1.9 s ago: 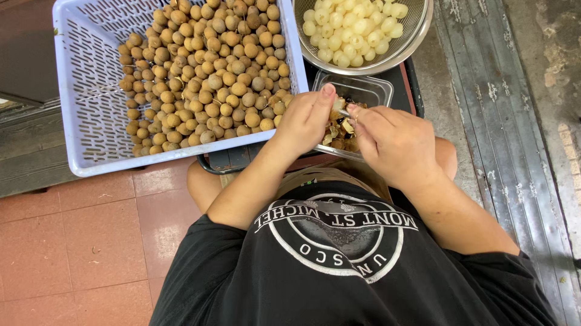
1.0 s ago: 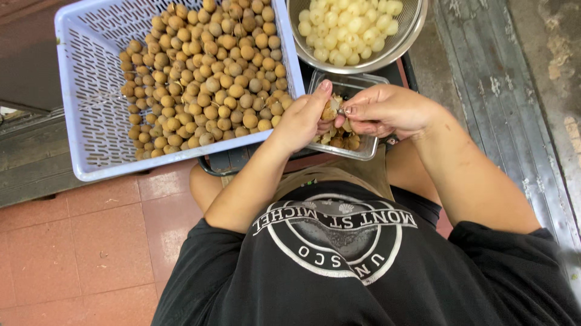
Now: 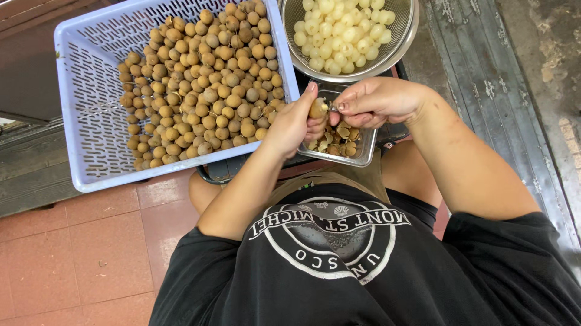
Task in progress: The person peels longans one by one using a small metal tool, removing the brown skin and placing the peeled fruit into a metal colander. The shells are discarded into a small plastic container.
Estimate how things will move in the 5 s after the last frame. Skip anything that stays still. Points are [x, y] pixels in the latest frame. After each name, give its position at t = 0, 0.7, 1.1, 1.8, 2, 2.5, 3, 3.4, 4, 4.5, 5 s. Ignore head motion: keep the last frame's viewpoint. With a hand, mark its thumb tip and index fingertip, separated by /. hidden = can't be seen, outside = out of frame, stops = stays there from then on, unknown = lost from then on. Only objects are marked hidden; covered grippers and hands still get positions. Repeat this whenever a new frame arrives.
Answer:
small metal peeling tool: [334, 109] [341, 105] [326, 123] [379, 77] [377, 75] [358, 92] [357, 94] [360, 82] [392, 10] [421, 63] [382, 85]
longan fruit: [319, 108] [324, 101] [328, 111] [343, 86] [342, 83] [334, 95] [335, 99] [336, 92] hidden hidden hidden
left hand: [313, 83]/[315, 120] [321, 110]/[323, 88] [321, 119]/[327, 99] [329, 92]/[324, 83] [333, 100]/[330, 77] [326, 106]/[329, 80] [330, 102]/[332, 89] [326, 93]/[326, 81] [333, 120]/[329, 107] [200, 102]/[208, 85] [255, 97]/[256, 71]
right hand: [342, 107]/[336, 123] [342, 107]/[335, 89] [332, 117]/[335, 108] [357, 84]/[356, 83] [355, 83]/[354, 83] [338, 105]/[341, 83] [342, 100]/[345, 92] [343, 92]/[345, 89] [372, 22]/[381, 2] [424, 61]/[406, 53] [337, 129]/[322, 115]

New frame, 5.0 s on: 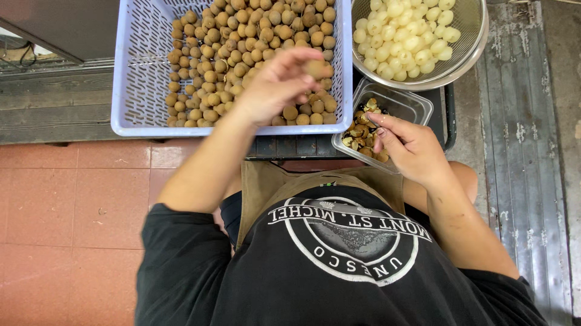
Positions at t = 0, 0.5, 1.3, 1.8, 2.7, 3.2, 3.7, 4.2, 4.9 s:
small metal peeling tool: [445, 97] [400, 111] [388, 119] hidden hidden [395, 97] [404, 129] [406, 123] [398, 122]
longan fruit: [314, 69] [369, 93] [373, 103] [368, 99] [375, 115] [376, 133] [377, 132] [382, 108] [384, 113]
left hand: [310, 80]/[317, 55] [354, 93]/[373, 77] [365, 102]/[382, 92] [365, 101]/[376, 86] [367, 116]/[383, 103] [374, 128]/[382, 97] [381, 140]/[395, 112] [378, 115]/[390, 93] [380, 126]/[388, 101]
right hand: [382, 131]/[370, 115] [401, 120]/[398, 85] [398, 128]/[383, 95] [392, 115]/[377, 88] [416, 116]/[410, 92] [407, 117]/[396, 93] [403, 138]/[407, 118] [413, 134]/[417, 122] [403, 133]/[403, 126]

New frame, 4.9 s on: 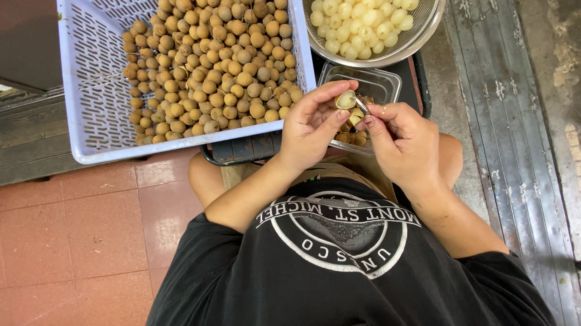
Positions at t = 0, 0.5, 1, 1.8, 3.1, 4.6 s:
small metal peeling tool: [362, 107] [362, 111] [356, 118] [356, 111] [357, 118] [351, 109]
longan fruit: [346, 100] [349, 106] [342, 114] [350, 108] [345, 114] [338, 103]
left hand: [345, 114]/[347, 88] [350, 114]/[354, 91] [335, 102]/[349, 113] [347, 97]/[352, 104] [345, 91]/[340, 115] [329, 86]/[348, 109]
right hand: [369, 117]/[368, 110] [368, 123]/[373, 118] [364, 131]/[367, 126] [364, 123]/[373, 126] [365, 118]/[359, 127] [361, 110]/[354, 121]

